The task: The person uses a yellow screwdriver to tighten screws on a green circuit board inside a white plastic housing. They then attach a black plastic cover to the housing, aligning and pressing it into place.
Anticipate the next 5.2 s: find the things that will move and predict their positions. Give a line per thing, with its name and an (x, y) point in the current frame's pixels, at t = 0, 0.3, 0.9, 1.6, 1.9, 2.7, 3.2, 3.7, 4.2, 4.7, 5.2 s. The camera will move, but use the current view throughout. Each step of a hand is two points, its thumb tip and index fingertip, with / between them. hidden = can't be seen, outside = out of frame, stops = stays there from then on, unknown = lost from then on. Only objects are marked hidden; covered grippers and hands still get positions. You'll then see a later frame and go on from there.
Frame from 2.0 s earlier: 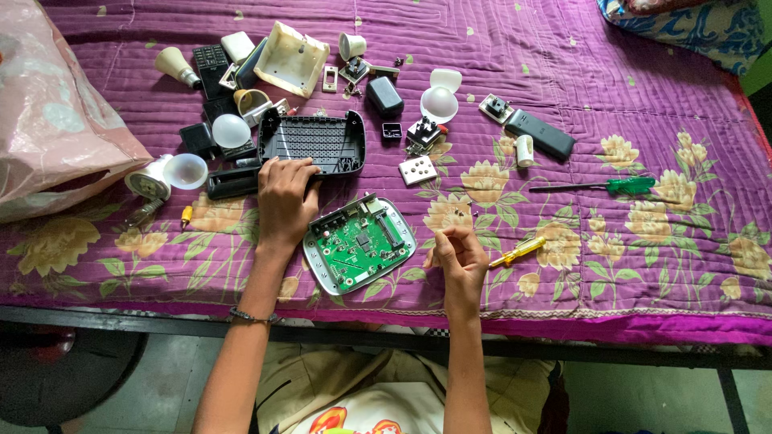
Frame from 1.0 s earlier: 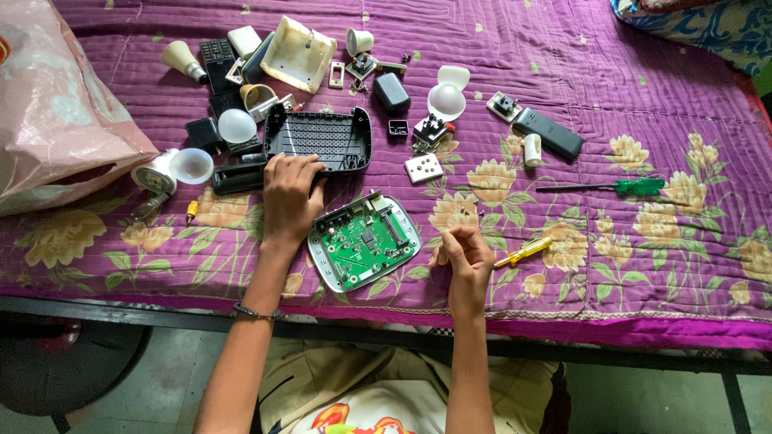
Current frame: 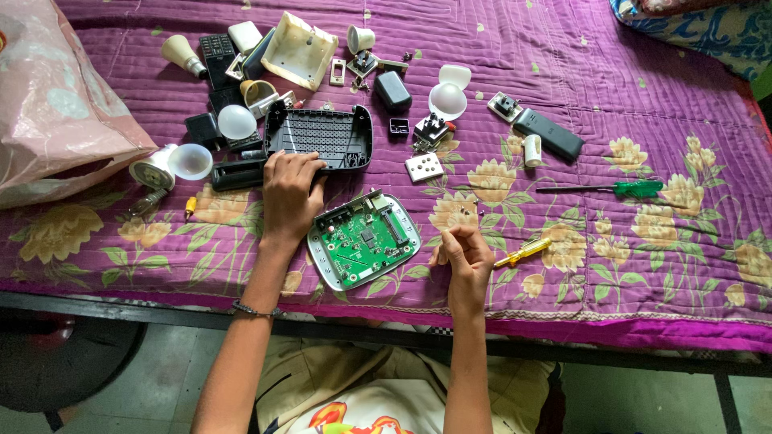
black plastic cover: (320, 137) (319, 138) (320, 137) (320, 138) (320, 138) (319, 140) (320, 139) (321, 139) (321, 141) (332, 150) (334, 152)
left hand: (323, 178)/(322, 165) (323, 178)/(322, 165) (323, 179)/(322, 165) (322, 180)/(322, 165) (321, 180)/(322, 165) (323, 179)/(323, 166) (321, 181)/(322, 166) (321, 181)/(323, 166) (322, 181)/(324, 166) (328, 189)/(332, 176) (329, 188)/(333, 178)
right hand: (446, 235)/(445, 235) (446, 235)/(444, 235) (446, 236)/(444, 235) (458, 234)/(457, 234) (471, 233)/(462, 234) (462, 232)/(457, 231) (461, 234)/(456, 235) (460, 235)/(456, 236) (459, 234)/(458, 235) (441, 235)/(443, 227) (359, 309)/(356, 251)

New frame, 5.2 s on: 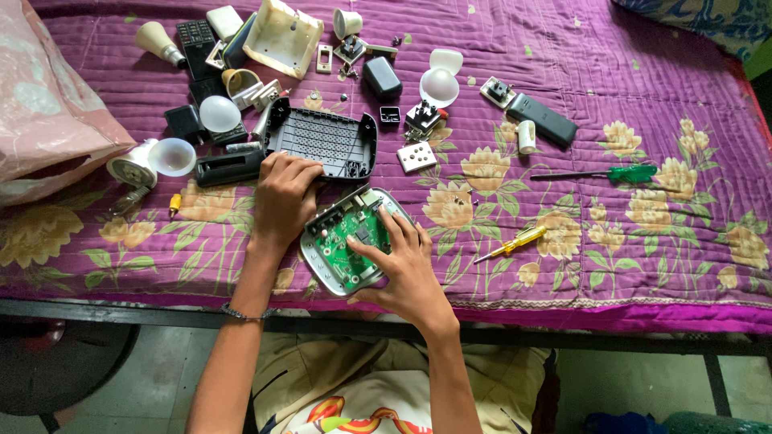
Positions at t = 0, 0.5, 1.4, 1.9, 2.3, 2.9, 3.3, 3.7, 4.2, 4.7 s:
black plastic cover: (321, 141) (324, 143) (318, 142) (328, 188) (358, 210) (327, 188) (329, 189) (403, 258) (382, 266) (378, 263)
white housing with green circuit board: (357, 242) (353, 258) (360, 262) (448, 208) (465, 190) (388, 212) (382, 219) (390, 220) (386, 230) (387, 230)
left hand: (317, 178)/(321, 169) (318, 182)/(321, 172) (318, 181)/(320, 169) (326, 230)/(331, 219) (357, 260)/(359, 248) (332, 242)/(327, 220) (326, 239)/(320, 203) (329, 226)/(318, 201) (363, 272)/(337, 191) (365, 290)/(342, 199)
right hand: (352, 302)/(347, 244) (374, 288)/(375, 251) (400, 270)/(385, 245) (487, 231)/(470, 221) (487, 225)/(466, 219) (375, 244)/(377, 223) (363, 250)/(372, 227) (371, 249)/(376, 229) (375, 291)/(364, 273) (402, 277)/(427, 227)

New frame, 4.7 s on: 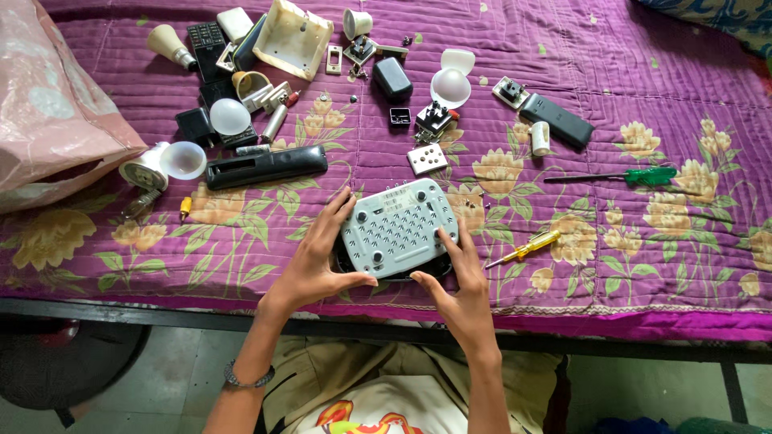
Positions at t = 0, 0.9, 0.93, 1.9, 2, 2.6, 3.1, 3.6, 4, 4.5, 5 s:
left hand: (376, 288)/(353, 196) (376, 296)/(356, 202) (377, 295)/(356, 201) (375, 294)/(357, 204) (375, 292)/(356, 202) (375, 295)/(352, 199) (373, 297)/(352, 201) (375, 289)/(353, 204) (376, 292)/(356, 215) (379, 292)/(357, 213) (377, 289)/(348, 220)
right hand: (413, 276)/(439, 226) (424, 258)/(450, 227) (426, 257)/(450, 228) (435, 242)/(452, 220) (442, 242)/(455, 222) (451, 242)/(466, 217) (437, 242)/(453, 217) (407, 274)/(449, 208) (406, 281)/(446, 212) (408, 282)/(441, 218) (406, 278)/(435, 215)

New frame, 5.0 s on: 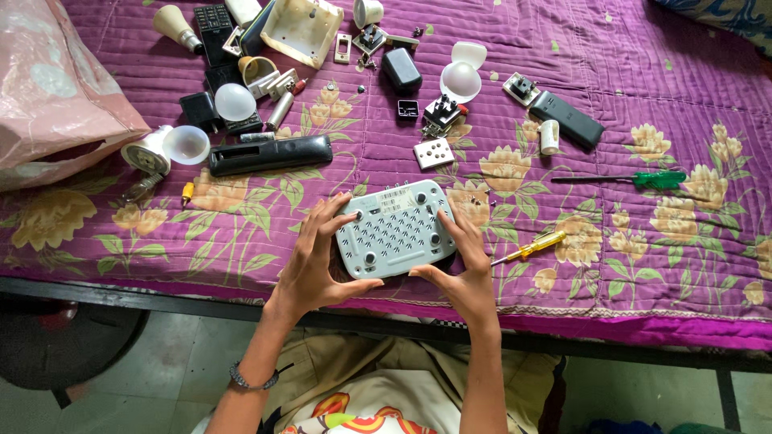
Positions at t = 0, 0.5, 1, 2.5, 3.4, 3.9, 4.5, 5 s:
left hand: (378, 284)/(351, 213) (379, 286)/(352, 197) (378, 288)/(351, 203) (375, 293)/(358, 203) (370, 289)/(354, 207) (370, 289)/(351, 207) (374, 291)/(356, 201) (373, 291)/(360, 212)
right hand: (409, 274)/(441, 210) (408, 272)/(440, 209) (410, 275)/(442, 211) (412, 278)/(446, 234) (411, 275)/(444, 226) (410, 274)/(444, 226) (411, 272)/(442, 223) (412, 278)/(440, 234)

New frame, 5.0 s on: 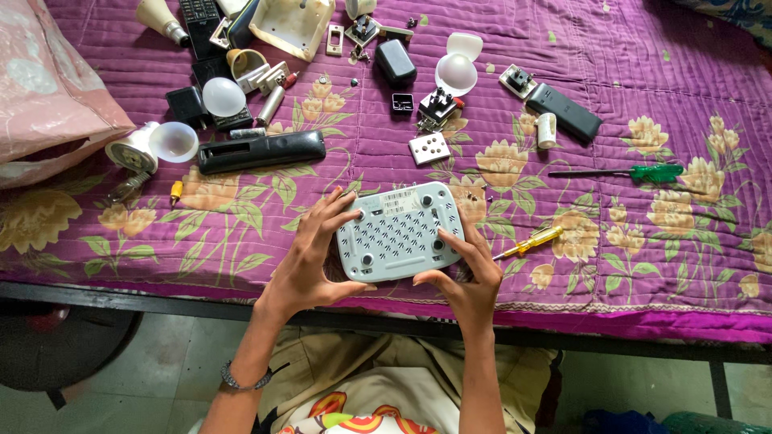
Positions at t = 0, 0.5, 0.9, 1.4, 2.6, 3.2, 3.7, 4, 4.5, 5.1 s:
black plastic cover: (388, 254) (387, 254) (386, 255) (388, 256) (389, 255) (391, 252) (392, 215) (383, 210) (394, 205) (395, 197)
white housing with green circuit board: (401, 233) (399, 235) (397, 233) (394, 231) (392, 232) (394, 232) (396, 225) (382, 224) (390, 231) (390, 232)
left hand: (372, 290)/(358, 210) (373, 292)/(351, 206) (372, 294)/(357, 204) (371, 287)/(353, 199) (374, 291)/(358, 203) (379, 287)/(365, 201) (340, 217)/(325, 174) (323, 196)/(334, 177) (338, 197)/(356, 179) (341, 202)/(358, 192)
right hand: (412, 276)/(440, 231) (414, 280)/(441, 238) (415, 272)/(437, 234) (413, 270)/(434, 230) (406, 276)/(428, 242) (419, 254)/(427, 245) (447, 231)/(462, 198) (432, 248)/(429, 209) (448, 241)/(439, 225) (461, 226)/(439, 209)

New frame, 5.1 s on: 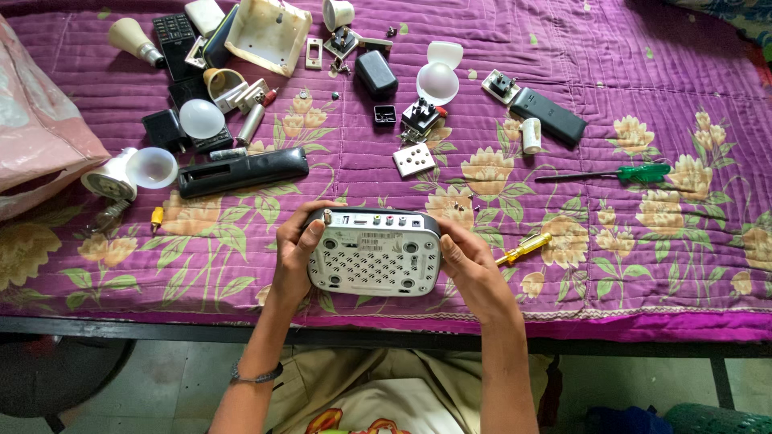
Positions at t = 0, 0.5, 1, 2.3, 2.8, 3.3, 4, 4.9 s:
black plastic cover: (378, 216) (383, 226) (383, 236) (350, 214) (344, 217) (335, 226) (329, 222) (311, 234)
white housing with green circuit board: (374, 252) (379, 263) (379, 269) (358, 252) (360, 259) (363, 267) (365, 261) (368, 255)
left hand: (321, 225)/(340, 211) (330, 237)/(351, 219) (322, 253)/(349, 230) (298, 215)/(335, 200) (307, 225)/(350, 215) (309, 220)/(351, 208) (298, 227)/(337, 211) (317, 256)/(339, 217)
right hand: (445, 242)/(424, 224) (444, 272)/(423, 238) (448, 287)/(431, 246) (356, 214)/(370, 213) (355, 201)/(370, 224) (354, 203)/(365, 234) (357, 195)/(365, 224) (362, 183)/(369, 212)

